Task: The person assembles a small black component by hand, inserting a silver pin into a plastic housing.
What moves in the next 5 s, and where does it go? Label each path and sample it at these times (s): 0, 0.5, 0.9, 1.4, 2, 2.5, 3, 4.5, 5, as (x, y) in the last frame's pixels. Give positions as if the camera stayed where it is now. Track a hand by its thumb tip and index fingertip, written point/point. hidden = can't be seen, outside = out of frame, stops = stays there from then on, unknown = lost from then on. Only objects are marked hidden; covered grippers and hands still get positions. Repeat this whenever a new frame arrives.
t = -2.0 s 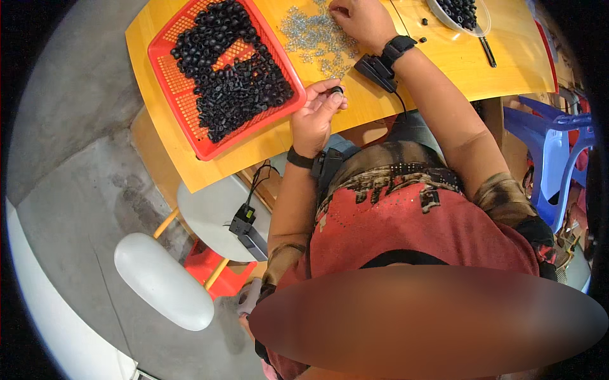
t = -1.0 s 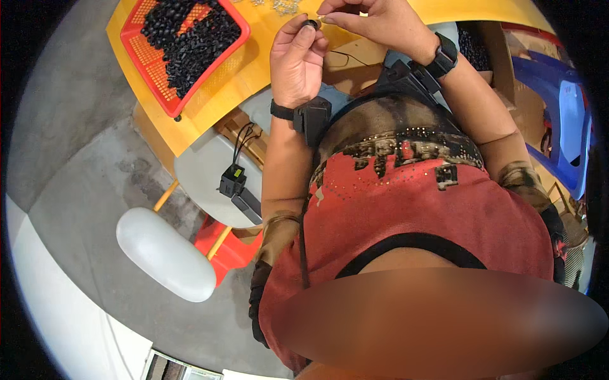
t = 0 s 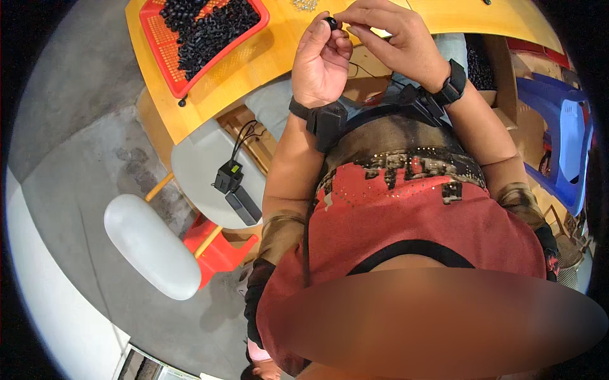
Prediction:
round black plastic housing: (330, 23) (336, 25) (334, 24) (326, 28) (329, 27) (332, 29) (335, 30) (340, 30) (344, 32)
left hand: (315, 26)/(319, 14) (321, 25)/(327, 16) (319, 24)/(328, 18) (311, 30)/(316, 21) (316, 30)/(319, 19) (310, 32)/(318, 24) (318, 31)/(327, 20) (320, 33)/(328, 21) (325, 32)/(334, 22)
right hand: (350, 33)/(336, 14) (360, 38)/(338, 17) outside outside (366, 7)/(359, 1) (351, 27)/(346, 21) (356, 28)/(344, 23) (360, 30)/(350, 22) (358, 35)/(354, 26)

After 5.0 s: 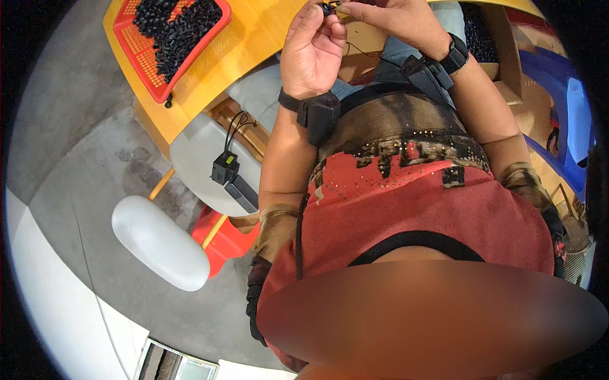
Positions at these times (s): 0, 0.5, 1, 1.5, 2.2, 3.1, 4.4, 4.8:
round black plastic housing: (324, 9) (325, 8) (324, 9) (324, 9) (327, 9) (331, 13) (329, 10) (339, 17)
small black plastic insert: (334, 5) (335, 5) (334, 5) (333, 8) (337, 9) (345, 15) (342, 12) (350, 24)
left hand: (304, 11)/outside (306, 12)/outside (305, 12)/(311, 2) (301, 10)/(313, 6) (306, 11)/(315, 4) (315, 13)/(321, 5) (325, 14)/(318, 1) (326, 24)/(328, 8)
right hand: (339, 11)/(333, 1) (338, 11)/(336, 2) (340, 10)/(338, 2) (340, 12)/(338, 3) (342, 14)/(341, 6) (354, 22)/(348, 11) (346, 17)/(346, 8) (355, 31)/(351, 18)

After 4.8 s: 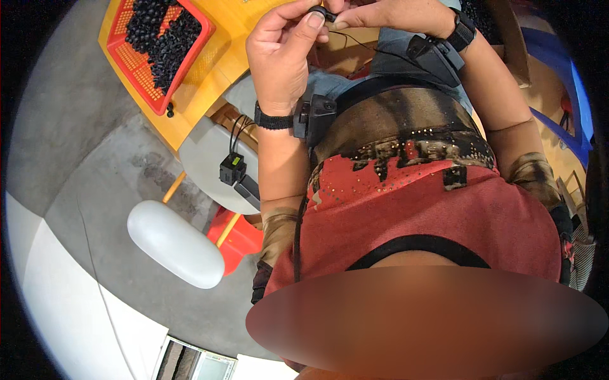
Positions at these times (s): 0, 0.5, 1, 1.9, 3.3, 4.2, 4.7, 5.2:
round black plastic housing: (318, 11) (332, 27) (334, 32) (331, 32) (336, 40) (332, 29) (323, 27) (333, 37)
small black plastic insert: (330, 17) (344, 35) (343, 38) hidden hidden hidden hidden hidden
left hand: (305, 21)/(306, 4) (323, 26)/outside (330, 35)/(314, 0) (333, 38)/(304, 3) (320, 34)/(317, 4) (315, 31)/(302, 9) (306, 29)/(298, 16) (315, 35)/(316, 13)
right hand: (337, 25)/(331, 11) (347, 44)/(309, 25) (356, 54)/(325, 42) (346, 49)/(310, 33) (348, 53)/(342, 35) (338, 38)/(332, 29) (327, 40)/(316, 30) (339, 47)/(334, 32)

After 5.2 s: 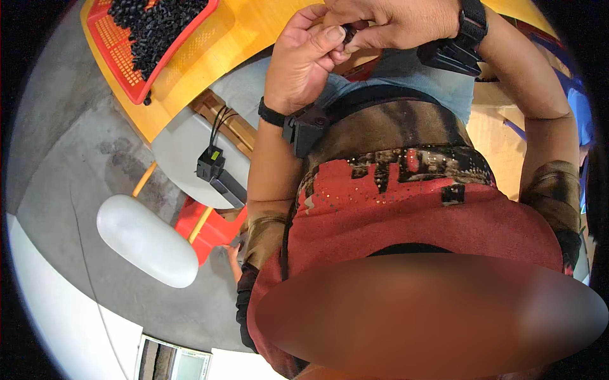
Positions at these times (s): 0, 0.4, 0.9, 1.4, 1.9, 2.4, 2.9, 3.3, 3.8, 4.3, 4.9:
round black plastic housing: (347, 33) (335, 28) (336, 40) (307, 4) outside (318, 0) (320, 1) outside stops
small black plastic insert: hidden hidden hidden (317, 7) outside outside stops
left hand: (328, 29)/(332, 5) (318, 26)/(317, 2) (322, 30)/(322, 3) (285, 16)/outside (294, 10)/outside (296, 12)/outside (296, 7)/outside (297, 4)/outside (298, 8)/outside (300, 6)/outside (312, 2)/outside
right hand: (354, 46)/(351, 28) (342, 47)/(337, 32) (344, 59)/(328, 39) (318, 25)/(309, 3) (338, 6)/outside (338, 5)/outside (344, 5)/outside (343, 2)/outside (337, 4)/outside (340, 6)/outside (345, 10)/(341, 1)

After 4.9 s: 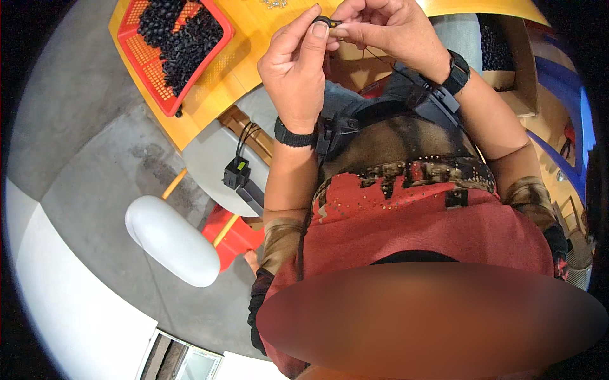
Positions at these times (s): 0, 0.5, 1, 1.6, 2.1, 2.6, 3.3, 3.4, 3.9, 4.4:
round black plastic housing: (323, 22) (324, 26) (342, 45) (340, 52) (341, 56) (334, 48) (295, 30) (302, 27) (303, 26) (316, 17)
small silver pin: hidden hidden hidden hidden hidden hidden hidden hidden (307, 24) (319, 16)
small black plastic insert: (335, 23) (337, 30) (351, 52) hidden hidden hidden (303, 29) (305, 26) (319, 16) (334, 9)
left hand: (317, 29)/(312, 9) (317, 33)/(295, 15) (333, 57)/(310, 26) (332, 56)/(318, 16) (327, 57)/(332, 21) (327, 51)/(320, 18) (282, 41)/(291, 14) (287, 40)/(292, 16) (289, 33)/(293, 17) (292, 24)/(301, 11)
right hand: (345, 35)/(340, 27) (339, 39)/(337, 25) (352, 72)/(319, 54) (344, 69)/(329, 56) (347, 77)/(337, 61) (337, 64)/(318, 53) (308, 38)/(293, 22) (317, 37)/(304, 21) (326, 25)/(319, 9) (350, 23)/(351, 9)

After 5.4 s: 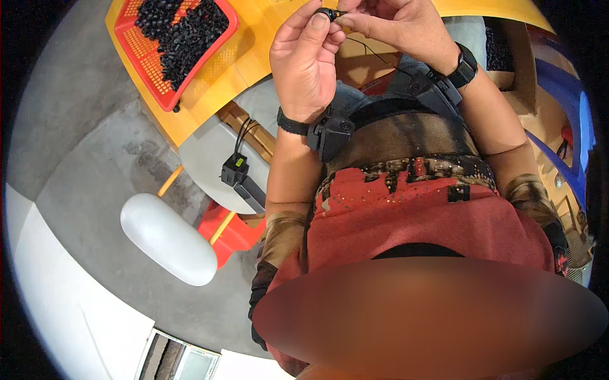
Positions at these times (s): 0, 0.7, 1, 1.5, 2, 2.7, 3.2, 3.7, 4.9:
round black plastic housing: (324, 14) (279, 16) (309, 4) (322, 9) (332, 8) (328, 11) (331, 18) (318, 15) (340, 29)
small silver pin: hidden (280, 15) (311, 3) (325, 8) hidden hidden hidden hidden hidden
small black plastic insert: (340, 13) (338, 5) (348, 2) (344, 2) (345, 7) (345, 12) (348, 21) (336, 17) (355, 35)
left hand: (309, 24)/(308, 4) (267, 26)/(270, 9) (283, 11)/outside (299, 16)/outside (313, 16)/outside (311, 19)/outside (310, 26)/(312, 6) (294, 25)/(294, 6) (329, 37)/(305, 13)
right hand: (344, 20)/(342, 11) (356, 10)/(354, 1) (363, 10)/(360, 0) (355, 11)/outside (358, 18)/(355, 5) (360, 28)/(360, 17) (352, 30)/(350, 20) (349, 31)/(348, 20) (364, 54)/(361, 36)

